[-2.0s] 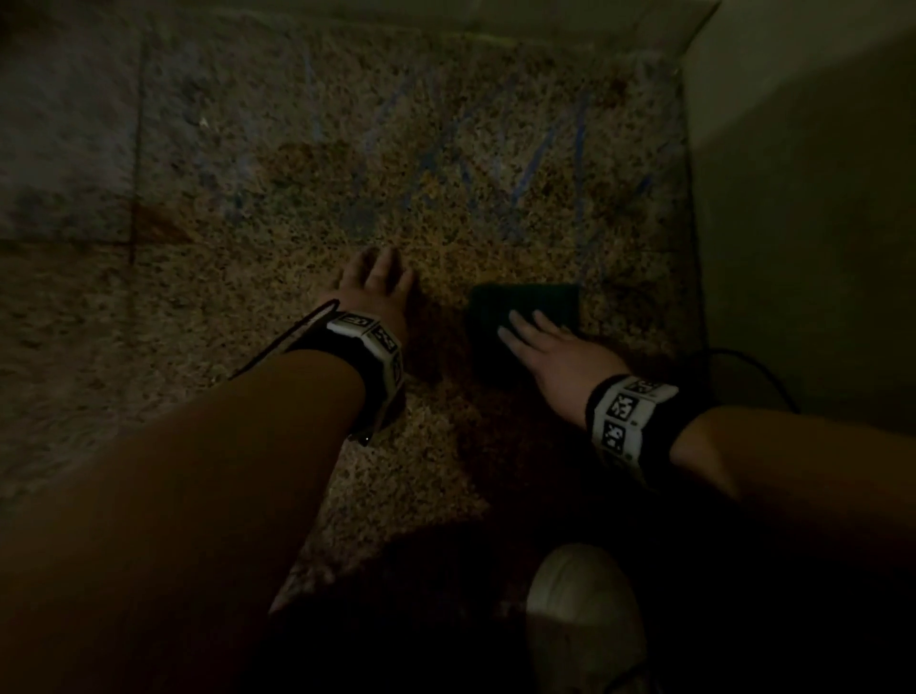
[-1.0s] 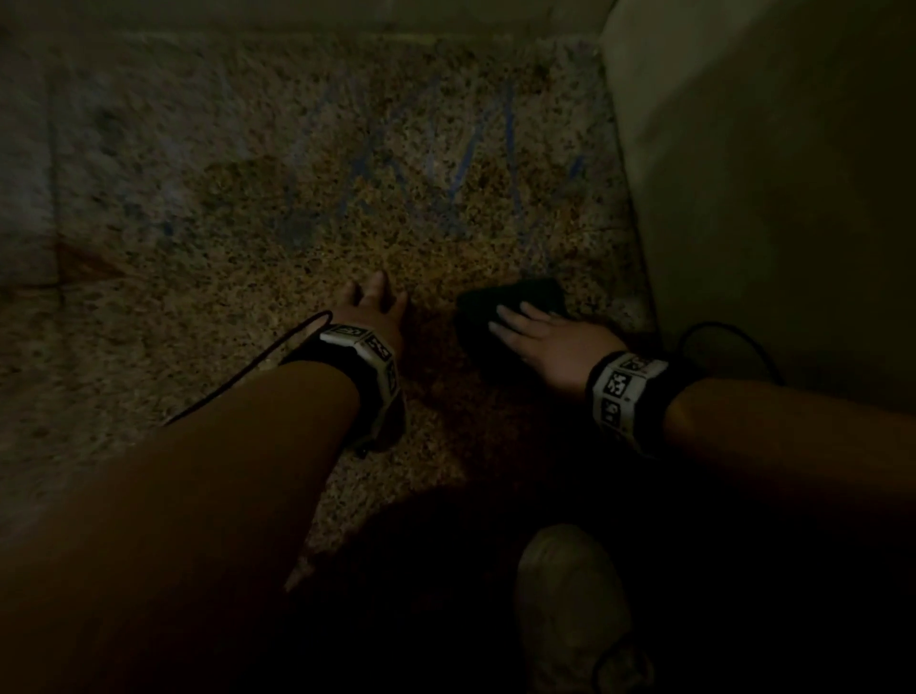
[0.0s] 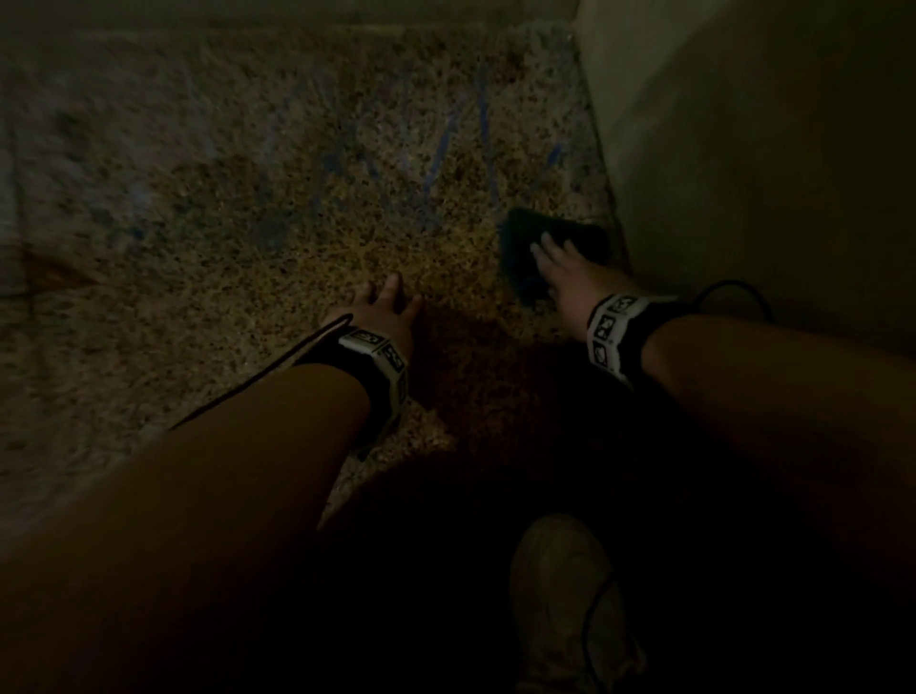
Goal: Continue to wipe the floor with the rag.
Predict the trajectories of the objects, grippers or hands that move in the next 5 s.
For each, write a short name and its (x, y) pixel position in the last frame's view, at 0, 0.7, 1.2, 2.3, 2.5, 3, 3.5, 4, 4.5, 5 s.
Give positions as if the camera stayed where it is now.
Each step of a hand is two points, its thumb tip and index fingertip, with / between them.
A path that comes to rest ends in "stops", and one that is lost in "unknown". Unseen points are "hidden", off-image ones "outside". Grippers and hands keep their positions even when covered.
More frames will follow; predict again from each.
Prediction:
dark green rag: (550, 255) (574, 299) (566, 251) (533, 211) (524, 186) (502, 231) (468, 245) (436, 188) (413, 245) (386, 258)
left hand: (386, 366)/(419, 300) (391, 356)/(417, 299) (398, 313)/(412, 246) (395, 331)/(411, 249) (395, 332)/(411, 248) (392, 325)/(407, 258) (333, 355)/(331, 277) (313, 365)/(331, 286) (306, 402)/(334, 292) (273, 363)/(289, 284)
right hand: (562, 295)/(530, 247) (563, 334)/(553, 289) (550, 288)/(545, 247) (528, 245)/(510, 209) (519, 223)/(500, 181) (510, 271)/(477, 229) (481, 288)/(443, 252) (431, 228)/(407, 184) (443, 285)/(389, 247) (393, 302)/(364, 268)

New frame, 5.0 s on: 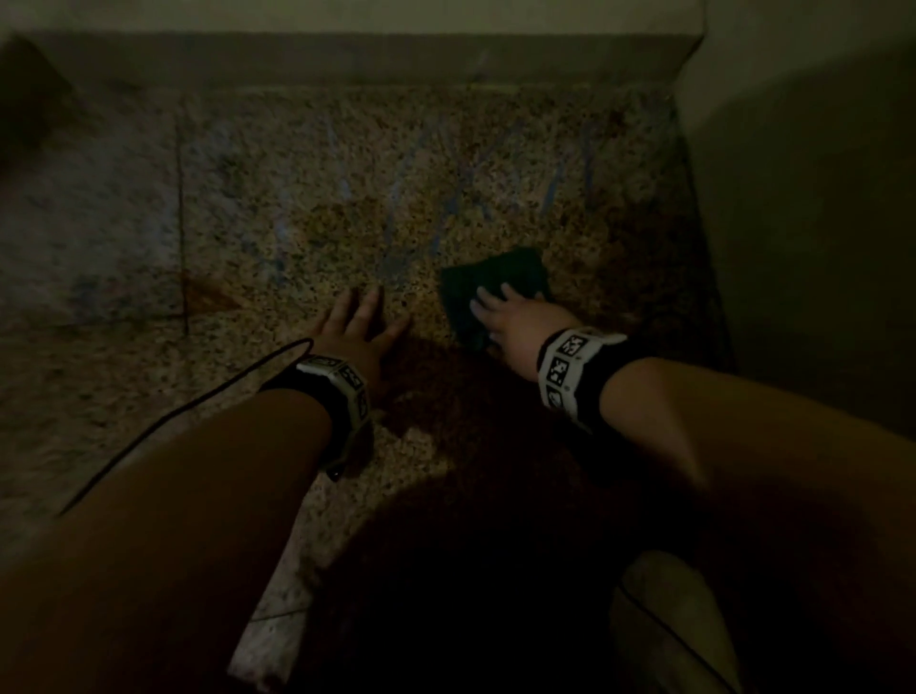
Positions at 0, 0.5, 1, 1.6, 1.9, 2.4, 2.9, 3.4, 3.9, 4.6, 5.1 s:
dark green rag: (494, 295) (485, 300) (426, 252) (426, 282) (407, 246) (346, 246) (322, 308) (273, 260) (252, 285) (234, 304) (182, 262)
left hand: (390, 389)/(405, 315) (339, 384)/(352, 317) (327, 373)/(336, 312) (329, 373)/(334, 313) (299, 394)/(313, 331) (254, 404)/(268, 335) (240, 414)/(224, 342) (239, 409)/(185, 344) (203, 415)/(174, 327) (166, 411)/(144, 329) (141, 391)/(54, 332)
right hand: (500, 336)/(470, 303) (451, 344)/(454, 296) (397, 280)/(395, 238) (408, 312)/(396, 271) (380, 282)/(374, 243) (323, 284)/(309, 245) (310, 358)/(290, 318) (253, 305)/(239, 268) (237, 330)/(218, 292) (233, 354)/(225, 299) (168, 304)/(161, 259)

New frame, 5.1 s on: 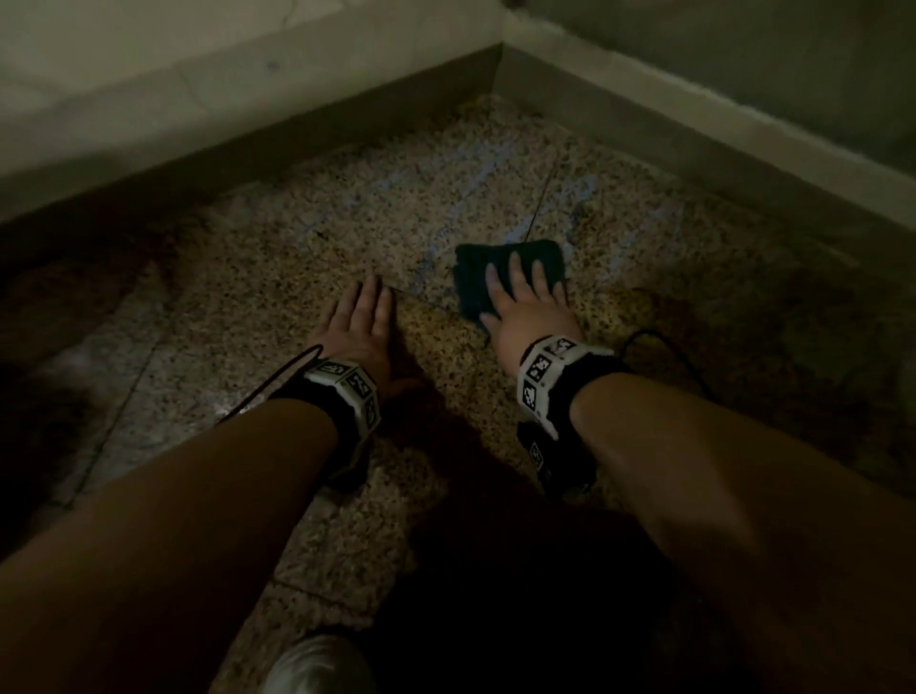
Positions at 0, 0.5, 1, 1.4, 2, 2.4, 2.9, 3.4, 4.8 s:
dark green rag: (510, 282) (474, 288) (430, 338) (411, 254) (388, 272) (375, 275) (348, 222) (323, 250) (397, 208)
left hand: (428, 376)/(381, 287) (398, 392)/(357, 304) (352, 381)/(309, 294) (361, 372)/(310, 293) (348, 374)/(281, 282) (352, 374)/(279, 281) (334, 367)/(279, 279) (316, 354)/(230, 285) (355, 320)/(285, 253)
right hand: (482, 312)/(487, 267) (462, 322)/(452, 277) (439, 374)/(409, 336) (407, 285)/(393, 244) (396, 301)/(371, 263) (378, 313)/(353, 275) (345, 251)/(332, 213) (333, 274)/(311, 246) (393, 243)/(387, 200)

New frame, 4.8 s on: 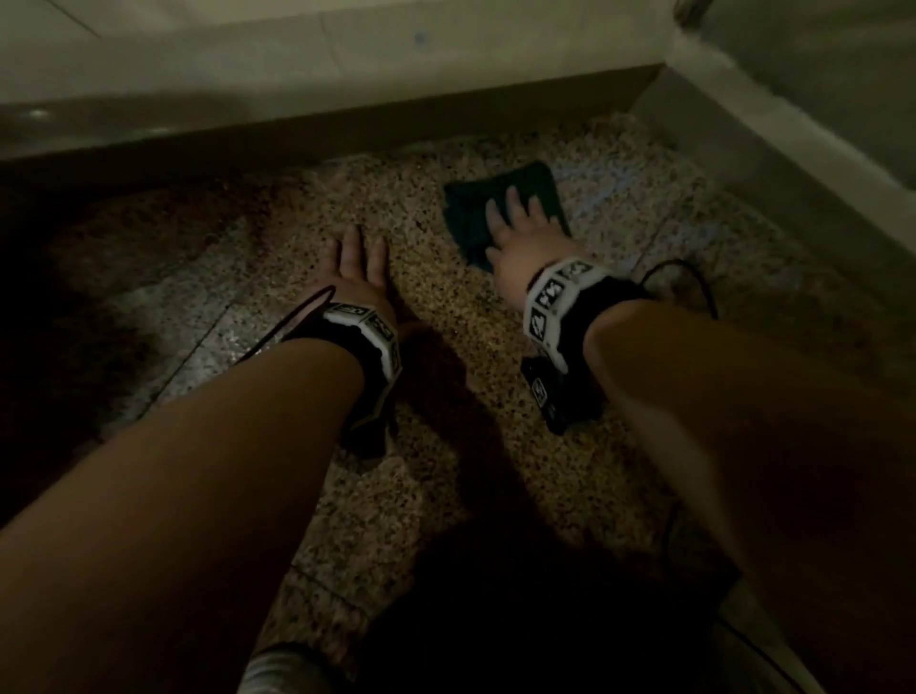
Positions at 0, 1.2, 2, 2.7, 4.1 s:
dark green rag: (502, 213) (559, 269) (602, 273) (634, 304) (695, 336)
left hand: (434, 321)/(375, 234) (432, 321)/(375, 236) (440, 313)/(376, 234) (459, 328)/(397, 249) (507, 343)/(493, 269)
right hand: (490, 250)/(492, 202) (556, 301)/(547, 248) (554, 299)/(571, 254) (590, 337)/(597, 290) (646, 363)/(656, 319)

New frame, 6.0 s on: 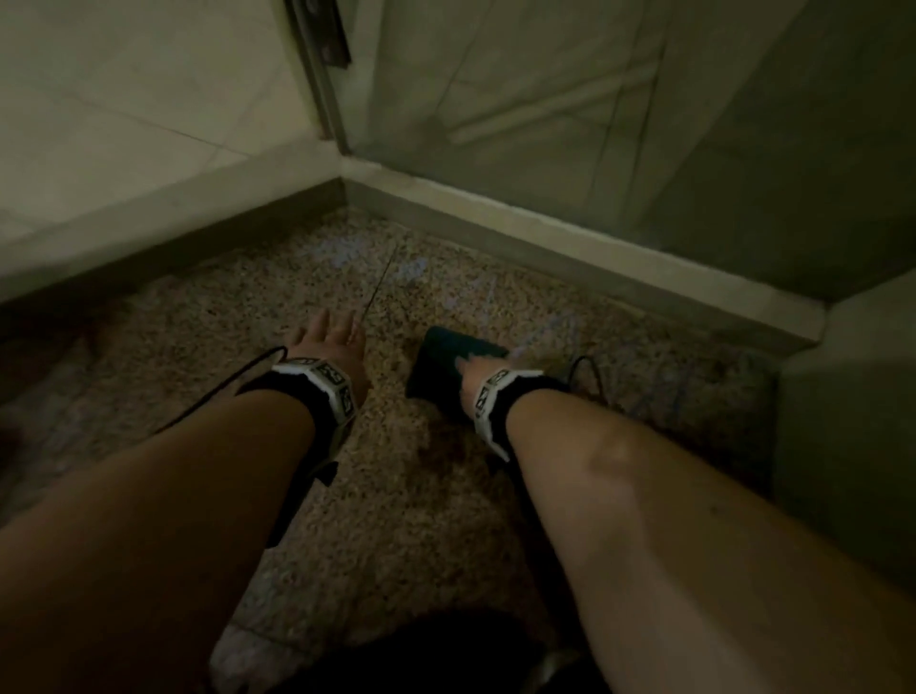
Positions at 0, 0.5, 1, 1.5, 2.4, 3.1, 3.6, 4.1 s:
dark green rag: (455, 368) (456, 365) (477, 364) (496, 344) (541, 383) (547, 375) (572, 359) (575, 393)
left hand: (361, 368)/(356, 317) (395, 380)/(390, 330) (400, 379)/(405, 325) (413, 399)/(419, 338) (473, 402)/(466, 345) (456, 424)/(481, 370) (491, 425)/(477, 363) (499, 389)/(496, 350)
right hand: (464, 399)/(463, 364) (453, 391)/(452, 349) (472, 384)/(473, 349) (487, 367)/(494, 335) (534, 408)/(539, 370) (540, 398)/(548, 362) (562, 383)/(570, 349) (579, 419)/(575, 379)

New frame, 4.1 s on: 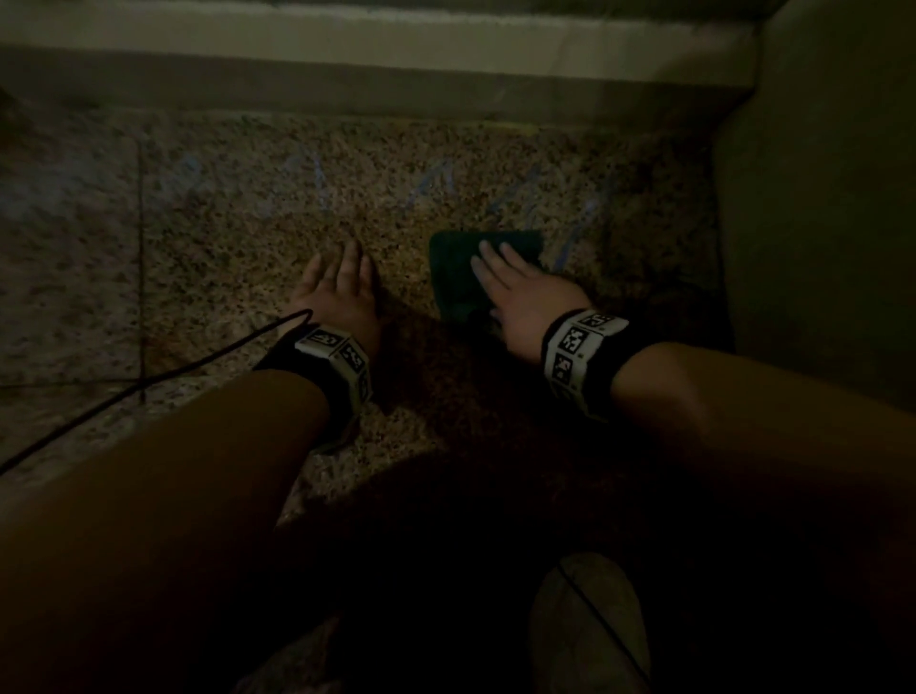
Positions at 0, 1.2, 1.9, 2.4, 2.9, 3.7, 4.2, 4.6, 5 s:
dark green rag: (482, 273) (537, 296) (555, 284) (577, 277) (588, 244) (631, 242) (649, 265) (651, 266) (652, 197)
left hand: (384, 306)/(361, 255) (371, 318)/(369, 268) (421, 302)/(441, 251) (430, 296)/(455, 265) (420, 301)/(449, 264) (418, 322)/(444, 272) (464, 319)/(475, 263) (478, 308)/(484, 263) (473, 319)/(493, 253)
right hand: (497, 304)/(477, 255) (551, 323)/(533, 279) (572, 322)/(554, 268) (595, 312)/(576, 263) (603, 279)/(583, 226) (615, 257)/(640, 219) (632, 295)/(646, 255) (633, 304)/(645, 260) (636, 229)/(647, 192)

